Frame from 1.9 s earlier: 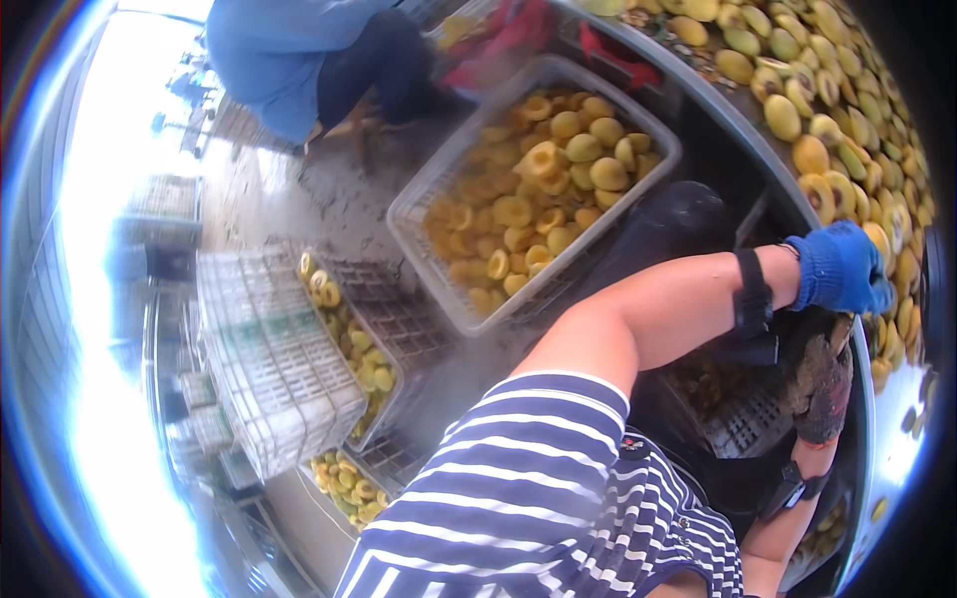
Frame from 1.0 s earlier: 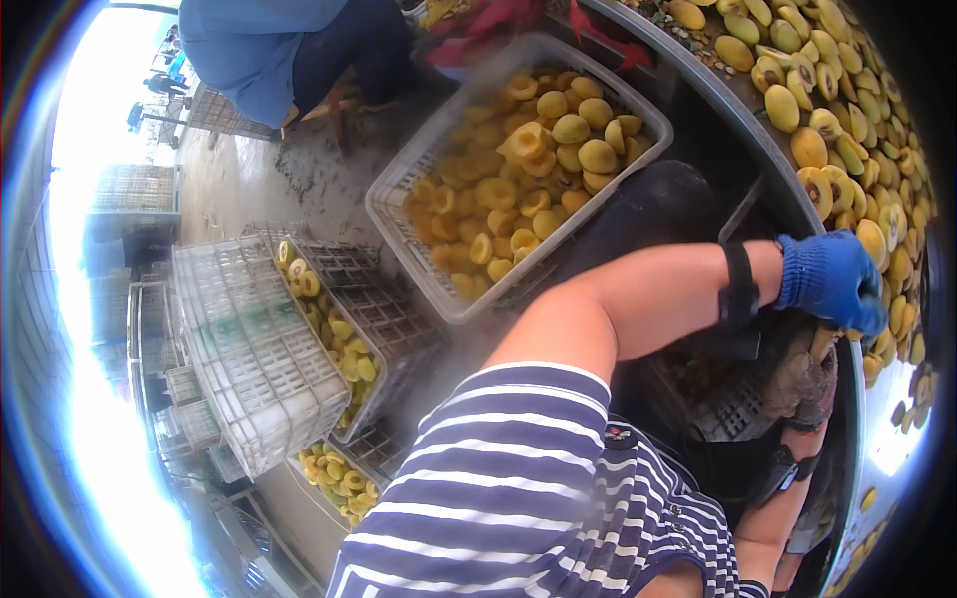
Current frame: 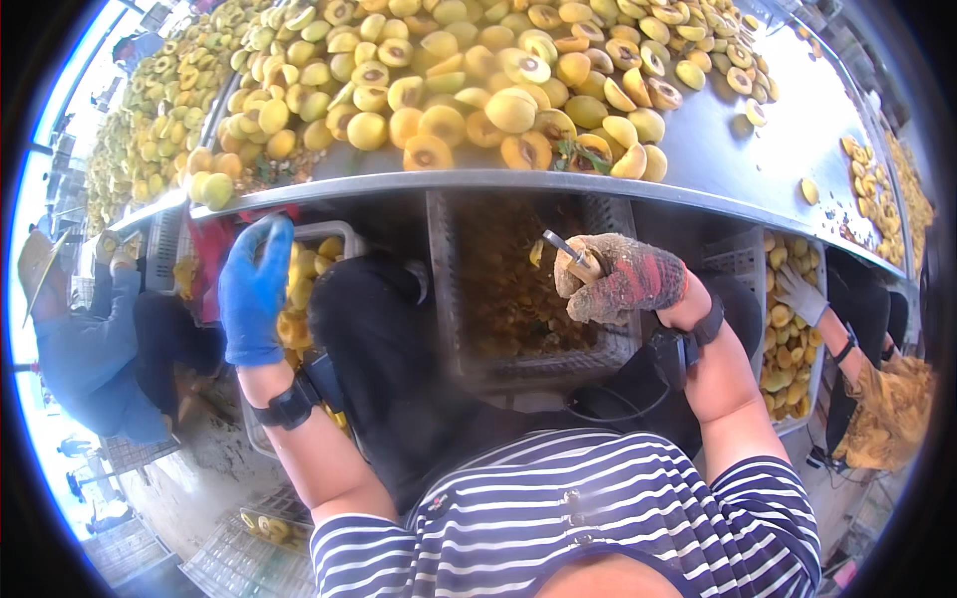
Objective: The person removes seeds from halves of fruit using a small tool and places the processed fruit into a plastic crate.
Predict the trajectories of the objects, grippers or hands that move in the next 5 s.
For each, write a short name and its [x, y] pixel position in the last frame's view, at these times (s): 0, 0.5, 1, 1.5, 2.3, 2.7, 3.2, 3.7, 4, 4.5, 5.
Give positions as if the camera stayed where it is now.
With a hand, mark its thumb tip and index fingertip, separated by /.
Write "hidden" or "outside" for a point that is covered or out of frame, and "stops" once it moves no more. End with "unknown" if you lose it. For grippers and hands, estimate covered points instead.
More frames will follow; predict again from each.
wooden-handled pitting tool: [573, 257] [566, 170] [533, 143] [513, 191] [512, 207] [510, 221] [503, 223] [500, 235] [493, 228] [493, 249] [512, 270]
yellow peach half: [428, 155] [440, 132] [475, 127] [483, 171] [495, 163] [509, 172] [500, 175] [503, 192] [497, 182] [509, 207] [264, 323]
left hand: [281, 230]/[273, 226] [450, 122]/[425, 125] [473, 132]/[471, 82] [489, 144]/[497, 127] [463, 125]/[512, 134] [491, 124]/[522, 151] [458, 122]/[497, 143] [506, 141]/[518, 171] [480, 125]/[513, 160] [500, 146]/[532, 193] [238, 264]/[229, 251]
right hand: [570, 300]/[570, 280] [536, 203]/[547, 192] [514, 164]/[513, 156] [531, 218]/[533, 185] [499, 255]/[490, 245] [486, 256]/[480, 234] [478, 256]/[471, 233] [482, 272]/[467, 249] [473, 263]/[463, 242] [505, 275]/[480, 264] [521, 331]/[505, 312]

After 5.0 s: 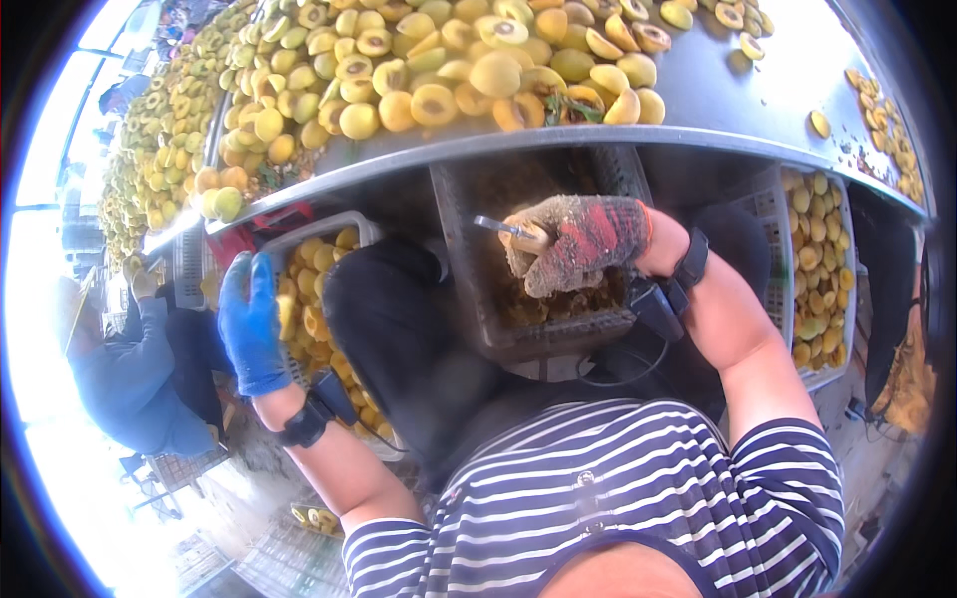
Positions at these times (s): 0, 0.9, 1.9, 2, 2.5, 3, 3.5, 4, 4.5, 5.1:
wooden-handled pitting tool: [517, 233] [500, 138] [516, 166] [508, 177] [513, 217] [517, 208] [492, 146] [499, 148] [477, 190] [466, 208]
yellow peach half: [434, 105] [456, 135] [481, 136] [489, 134] [454, 163] hidden hidden hidden hidden hidden
yellow peach half: [396, 111] [396, 111] [396, 111] [396, 111] [396, 111] [399, 105] [451, 118] [468, 119] [466, 140] [449, 168]
left hand: [256, 266]/[248, 255] [419, 94]/[447, 79] [455, 95]/[498, 101] [467, 114]/[478, 80] [410, 107]/[483, 119] [419, 106]/[392, 88] [451, 102]/[448, 70] [475, 100]/[458, 73] [419, 94]/[482, 97] [403, 120]/[464, 117]
right hand: [533, 294]/[515, 276] [477, 183]/[471, 145] [507, 201]/[499, 179] [506, 212]/[488, 205] [554, 218]/[516, 206] [530, 254]/[526, 213] [471, 187]/[476, 145] [478, 179]/[484, 146] [491, 232]/[480, 231] [488, 261]/[458, 251]

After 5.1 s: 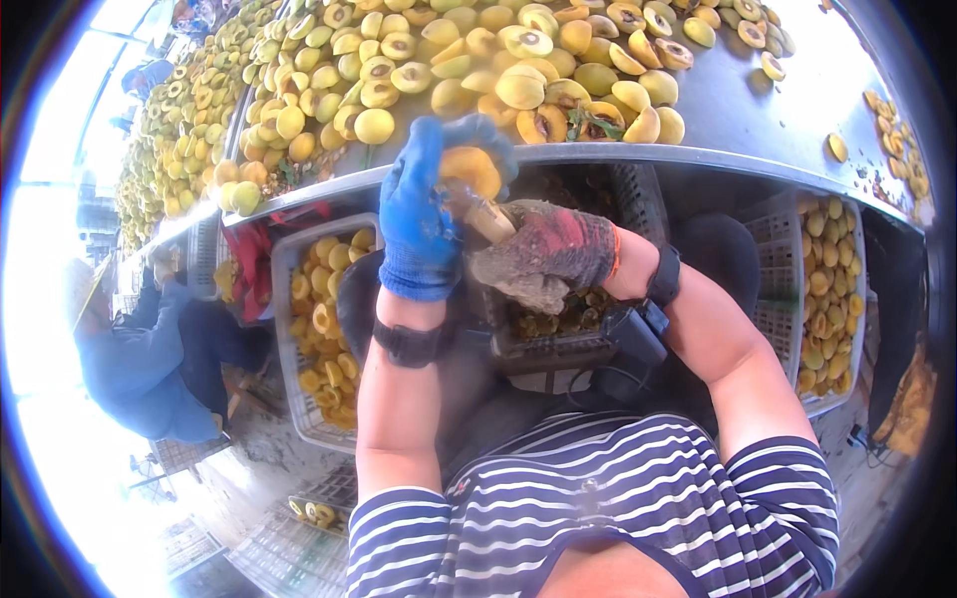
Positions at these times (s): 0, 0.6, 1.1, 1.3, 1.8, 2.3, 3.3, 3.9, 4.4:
wooden-handled pitting tool: [483, 215] [530, 212] [525, 161] [515, 161] [529, 184] [525, 191] [554, 227] [518, 154] [535, 154]
yellow peach half: [374, 126] [374, 126] [413, 113] [470, 134] [502, 155] [507, 139] hidden hidden hidden
yellow peach half: [347, 123] [347, 123] [347, 123] [347, 123] [347, 123] [347, 123] [347, 123] [391, 132] [493, 127]
left hand: [425, 125]/[486, 124] [317, 161]/[306, 154] [417, 129]/[394, 91] [477, 131]/[482, 96] [508, 137]/[511, 120] [480, 107]/[523, 107] [323, 156]/[312, 146] [398, 125]/[391, 121] [474, 94]/[487, 80]
right hand: [502, 268]/[473, 257] [540, 267]/[536, 232] [517, 206]/[521, 169] [508, 203]/[511, 155] [532, 203]/[532, 188] [510, 237]/[499, 214] [565, 256]/[567, 227] [499, 196]/[512, 168] [508, 199]/[519, 155]

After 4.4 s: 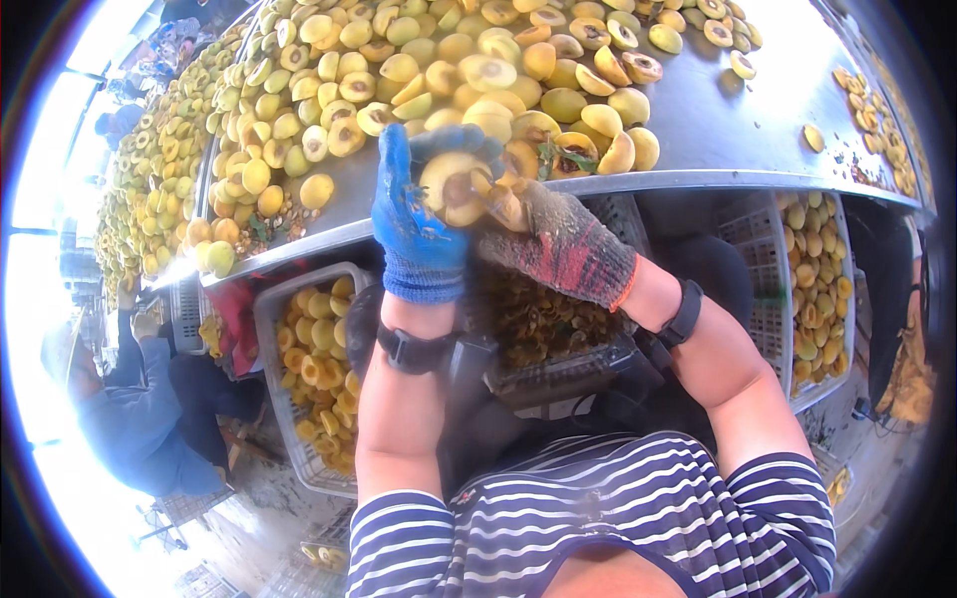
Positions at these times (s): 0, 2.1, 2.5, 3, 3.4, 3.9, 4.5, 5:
wooden-handled pitting tool: [502, 202] [575, 140] [535, 140] [527, 82] [470, 180] [475, 198] [477, 241] [505, 287]
yellow peach half: [487, 123] [494, 149] [497, 152] [414, 155] [430, 159] [449, 168] [457, 200] hidden
yellow peach half: hidden [513, 143] [516, 145] [485, 123] [498, 111] stops
left hand: [431, 147]/[445, 126] [464, 133]/[477, 119] [480, 167]/[475, 129] [384, 150]/[404, 110] [376, 141]/[424, 110] [433, 147]/[437, 123] [428, 156]/[472, 163] [320, 298]/[301, 266]
right hand: [480, 254]/[487, 204] [546, 202]/[553, 157] [498, 193]/[495, 146] [482, 119]/[505, 97] [461, 221]/[473, 173] [469, 230]/[461, 203] [513, 249]/[474, 246] [525, 313]/[492, 294]

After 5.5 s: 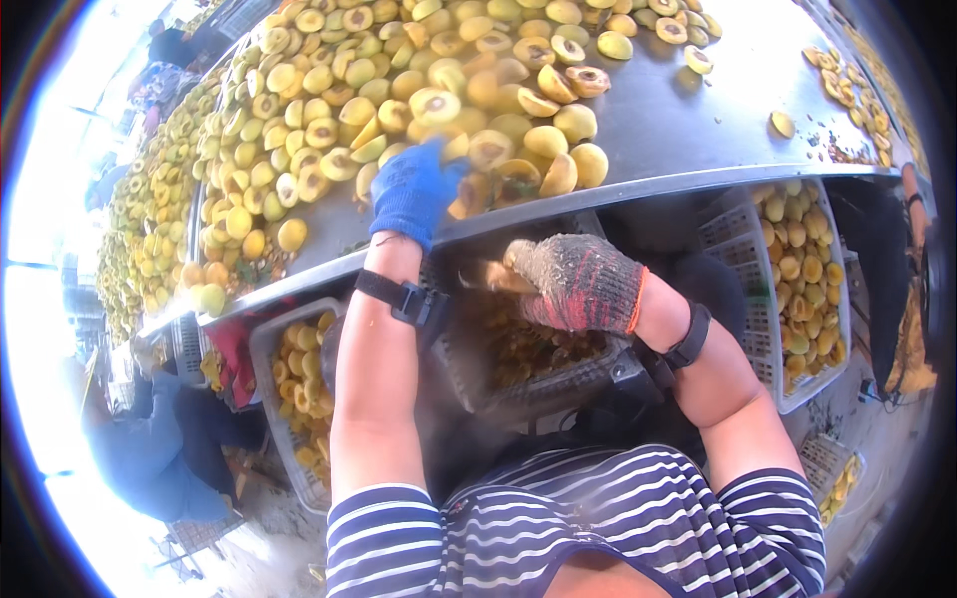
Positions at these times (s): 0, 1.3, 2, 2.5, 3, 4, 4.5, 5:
wooden-handled pitting tool: [496, 277] [454, 252] [447, 273] [478, 305] [493, 233] [438, 238] [433, 278] [488, 303]
yellow peach half: [447, 145] [409, 237] [415, 248] [326, 302] hidden hidden hidden hidden
yellow peach half: hidden [429, 179] [429, 179] [429, 179] [435, 172] [392, 216] [411, 247] hidden
left hand: [454, 162]/[435, 136] [374, 183]/[436, 200] [396, 195]/[456, 213] [271, 263]/[326, 246] [437, 187]/[429, 161] [388, 192]/[404, 171] [406, 216]/[450, 201] [276, 306]/[262, 283]
right hand: [519, 300]/[518, 272] [469, 272]/[468, 248] [455, 317]/[435, 305] [505, 304]/[472, 292] [476, 285]/[478, 240] [431, 276]/[419, 235] [465, 307]/[428, 299] [500, 321]/[489, 308]

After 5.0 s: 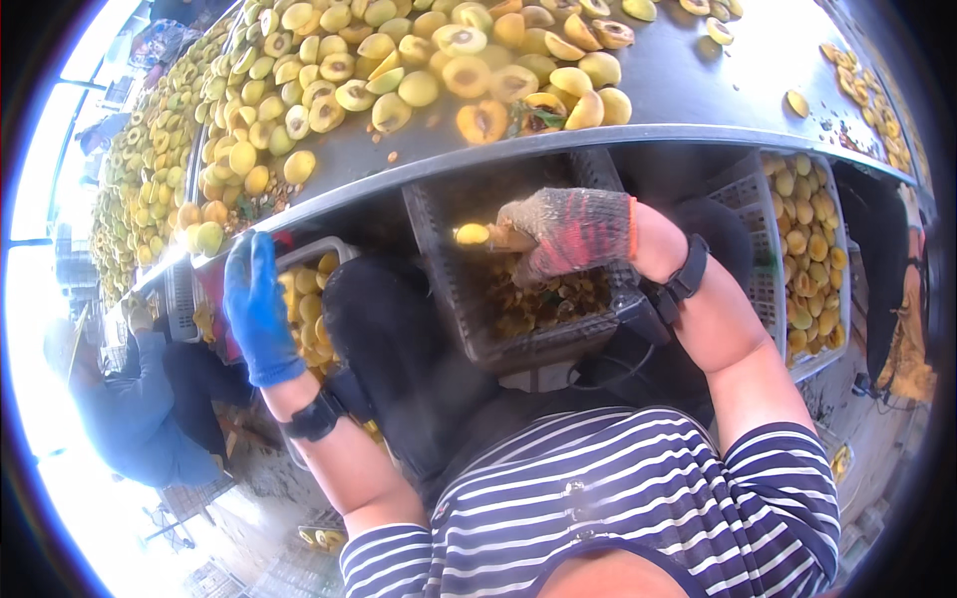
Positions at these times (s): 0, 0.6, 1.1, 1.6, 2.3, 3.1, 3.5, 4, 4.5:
wooden-handled pitting tool: [505, 238] [546, 192] [513, 158] [509, 168] [494, 194] [488, 202] [484, 210] [465, 232] [523, 243]
yellow peach half: [481, 121] [474, 123] [433, 128] [417, 132] [466, 156] [477, 165] [470, 170] [455, 197] hidden
left hand: [278, 232]/[264, 209] [477, 114]/[461, 99] [411, 117]/[422, 113] [369, 100]/[428, 84] [425, 100]/[488, 136] [473, 115]/[499, 141] [469, 121]/[500, 142] [454, 137]/[499, 170] [322, 218]/[303, 192]
right hand: [518, 256]/[506, 244] [571, 217]/[568, 198] [500, 201]/[504, 161] [492, 211]/[491, 166] [506, 226]/[495, 189] [480, 249]/[465, 229] [477, 266]/[464, 246] [500, 251]/[458, 243] [544, 271]/[532, 257]

